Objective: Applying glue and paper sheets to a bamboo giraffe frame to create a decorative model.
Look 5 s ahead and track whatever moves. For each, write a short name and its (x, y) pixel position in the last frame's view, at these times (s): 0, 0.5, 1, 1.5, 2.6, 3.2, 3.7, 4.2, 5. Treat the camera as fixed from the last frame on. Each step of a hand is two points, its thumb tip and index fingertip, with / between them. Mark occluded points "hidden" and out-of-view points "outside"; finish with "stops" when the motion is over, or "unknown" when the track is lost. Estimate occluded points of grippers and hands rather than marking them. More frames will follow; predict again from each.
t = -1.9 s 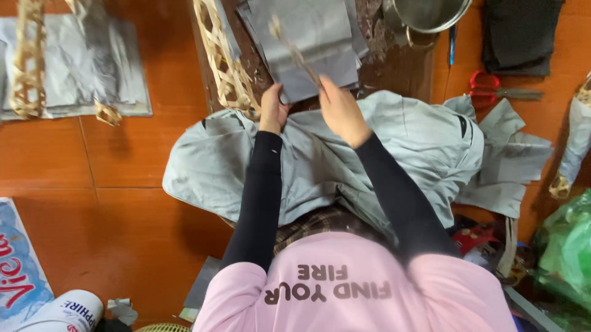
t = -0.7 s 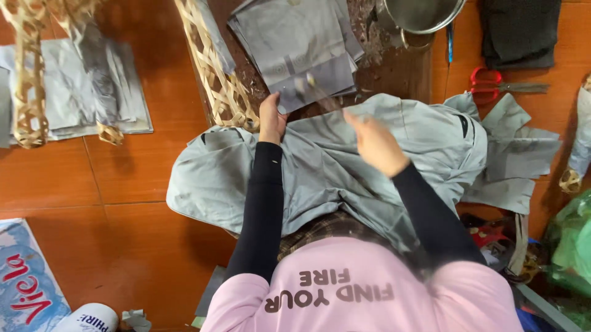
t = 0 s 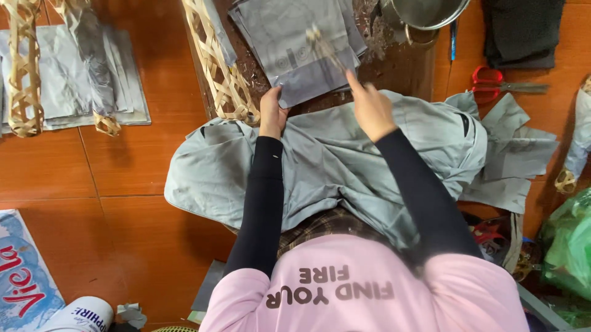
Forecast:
woven bamboo giraffe frame: (106, 37) (106, 37) (106, 37) (106, 37) (106, 37) (99, 14) (134, 5) outside (173, 6)
wooden glue brush: (331, 53) (331, 12) (322, 113) (284, 59) (422, 20) (375, 62) stops
square grey paper sheet: (300, 48) (292, 40) (302, 51) (297, 46) (298, 44) (309, 109) (351, 198) (248, 33) (266, 57)
left hand: (279, 86)/(284, 84) (277, 85)/(280, 82) (280, 86)/(285, 85) (278, 87)/(281, 85) (282, 88)/(289, 85) (164, 44)/(205, 30) (274, 22)/(266, 9) (182, 59)/(212, 37) (212, 77)/(227, 69)
right hand: (355, 98)/(345, 73) (348, 53)/(346, 28) (348, 146)/(340, 129) (313, 96)/(305, 72) (437, 51)/(442, 36) (355, 112)/(333, 102) (362, 137)/(342, 131) outside outside

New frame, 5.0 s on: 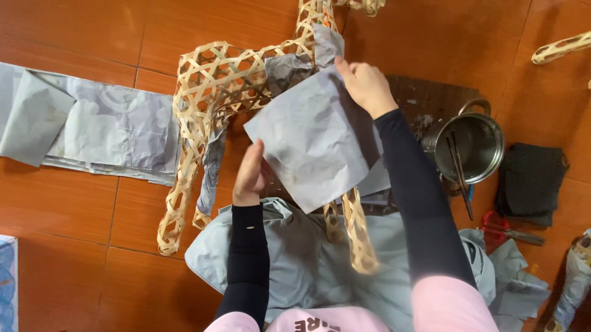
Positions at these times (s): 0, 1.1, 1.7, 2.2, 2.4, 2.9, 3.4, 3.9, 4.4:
woven bamboo giraffe frame: (254, 88) (254, 88) (254, 88) (254, 88) (254, 88) (251, 86) (241, 100) (231, 121) (241, 122)
square grey paper sheet: (309, 138) (317, 124) (325, 120) (317, 124) (311, 125) (307, 124) (308, 144) (308, 161) (317, 151)
left hand: (260, 141)/(273, 138) (274, 139)/(282, 141) (288, 146)/(298, 145) (267, 142)/(269, 147) (271, 142)/(272, 147) (274, 145)/(266, 139) (305, 89)/(303, 92) (321, 92)/(304, 73) (328, 104)/(305, 72)
right hand: (338, 59)/(350, 77) (339, 33)/(349, 41) (350, 48)/(351, 52) (330, 41)/(342, 51) (334, 58)/(337, 59) (310, 89)/(328, 49) (296, 86)/(316, 56) (310, 180)/(317, 135) (355, 199)/(327, 198)

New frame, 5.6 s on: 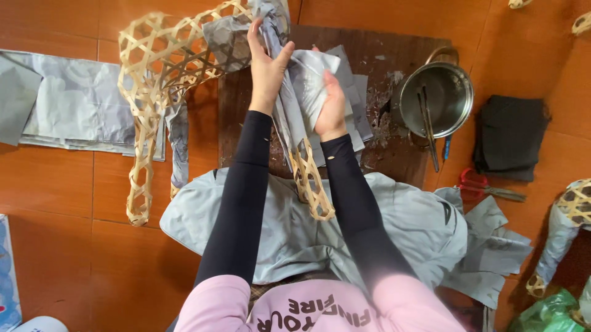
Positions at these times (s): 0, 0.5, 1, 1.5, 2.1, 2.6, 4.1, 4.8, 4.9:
woven bamboo giraffe frame: (208, 60) (206, 69) (208, 70) (197, 79) (137, 135) (221, 60) (259, 82) stops
wooden glue brush: (428, 127) (428, 127) (428, 127) (428, 127) (428, 127) (428, 127) (428, 127) (420, 92) (419, 94)
square grey paper sheet: (300, 92) (285, 77) (289, 100) (282, 91) (236, 90) (303, 20) hidden (353, 43) (353, 43)
square grey paper sheet: (348, 101) (348, 101) (348, 101) (348, 101) (348, 101) (348, 101) (316, 98) (306, 108) (307, 105)
left hand: (293, 44)/(261, 14) (301, 121)/(310, 114) (290, 62)/(265, 46) (259, 46)/(290, 61) (124, 199)/(113, 196) (190, 103)/(193, 92) (254, 129)/(244, 127) (288, 136)/(284, 134) (286, 132)/(280, 131)
right hand: (328, 71)/(312, 51) (264, 113)/(267, 82) (302, 144)/(294, 149) (301, 145)/(287, 165) (315, 186)/(305, 165) (401, 118)/(409, 96) (308, 151)/(318, 126) (410, 113)/(423, 105) (422, 114)/(437, 108)

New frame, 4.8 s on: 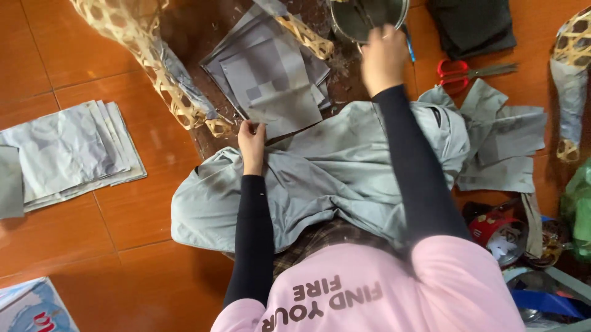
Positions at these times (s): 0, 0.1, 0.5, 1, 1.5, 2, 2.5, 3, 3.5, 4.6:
wooden glue brush: (367, 18) (372, 20) (365, 34) (302, 120) (257, 121) (310, 126) (246, 120) (249, 99) (299, 59) (308, 79)
square grey paper sheet: (272, 88) (272, 84) (270, 81) (269, 92) (268, 92) (266, 98) (263, 89) (267, 89) stops
left hand: (261, 123)/(257, 123) (258, 121)/(253, 122) (258, 123)/(247, 113) (259, 131)/(252, 122) (256, 132)/(259, 129) (251, 131)/(256, 126) (250, 129)/(255, 125) stops
right hand: (364, 47)/(374, 31) (381, 41)/(396, 26) (373, 46)/(375, 43) (335, 138)/(328, 120) (292, 152)/(281, 129) (343, 157)/(339, 143) (288, 144)/(280, 124) (279, 113)/(281, 117) (328, 84)/(321, 88) (321, 105)/(322, 96)

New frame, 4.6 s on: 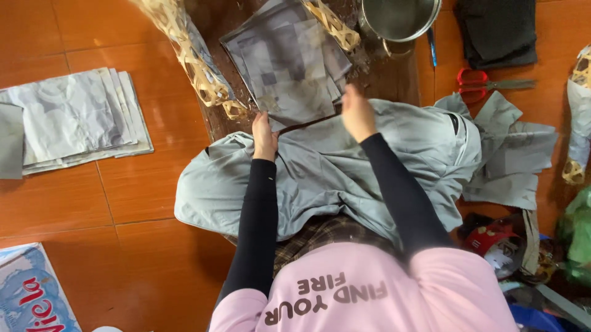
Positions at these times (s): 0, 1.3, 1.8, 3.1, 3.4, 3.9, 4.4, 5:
woven bamboo giraffe frame: (199, 51) outside outside outside (155, 17) (174, 31) (167, 17) (185, 51)
wooden glue brush: (334, 66) outside stops
square grey paper sheet: (288, 74) (292, 135) (222, 79) (196, 83) (209, 73) (221, 76) (216, 73) (218, 71)
left hand: (264, 112)/(268, 105) (202, 52)/(208, 46) (154, 81)/(177, 73) (191, 58)/(167, 61) (188, 57)/(181, 66) (214, 57)/(205, 52) (215, 59)/(210, 54) (190, 54)/(192, 57)
right hand: (344, 94)/(346, 86) (300, 163)/(282, 163) (159, 28)/(172, 25) (180, 45)/(187, 27) (204, 64)/(208, 45) (254, 71)/(260, 88) (221, 48)/(219, 46) (225, 56)/(212, 48)

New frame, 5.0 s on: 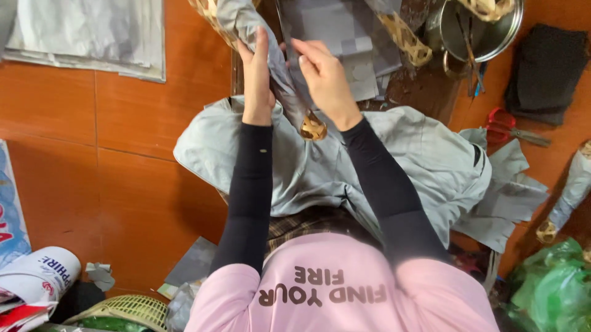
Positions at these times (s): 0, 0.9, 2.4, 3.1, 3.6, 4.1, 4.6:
woven bamboo giraffe frame: (254, 32) outside outside outside outside outside outside
square grey paper sheet: (272, 60) (252, 16) outside stops
long grey paper sheet: (69, 26) (69, 26) (145, 48) (331, 72) (336, 73) (341, 65) (345, 40)
left hand: (253, 33)/(246, 31) (293, 92)/(298, 78) (249, 81)/(248, 79) (285, 90)/(278, 64) (282, 86)/(274, 61) (283, 74)/(271, 45) (258, 74)/(240, 43)
right hand: (302, 60)/(291, 45) (471, 38)/(501, 15) (330, 106)/(321, 100) (395, 73)/(406, 45) (275, 29)/(282, 22) (301, 61)/(315, 29) (421, 61)/(424, 55)

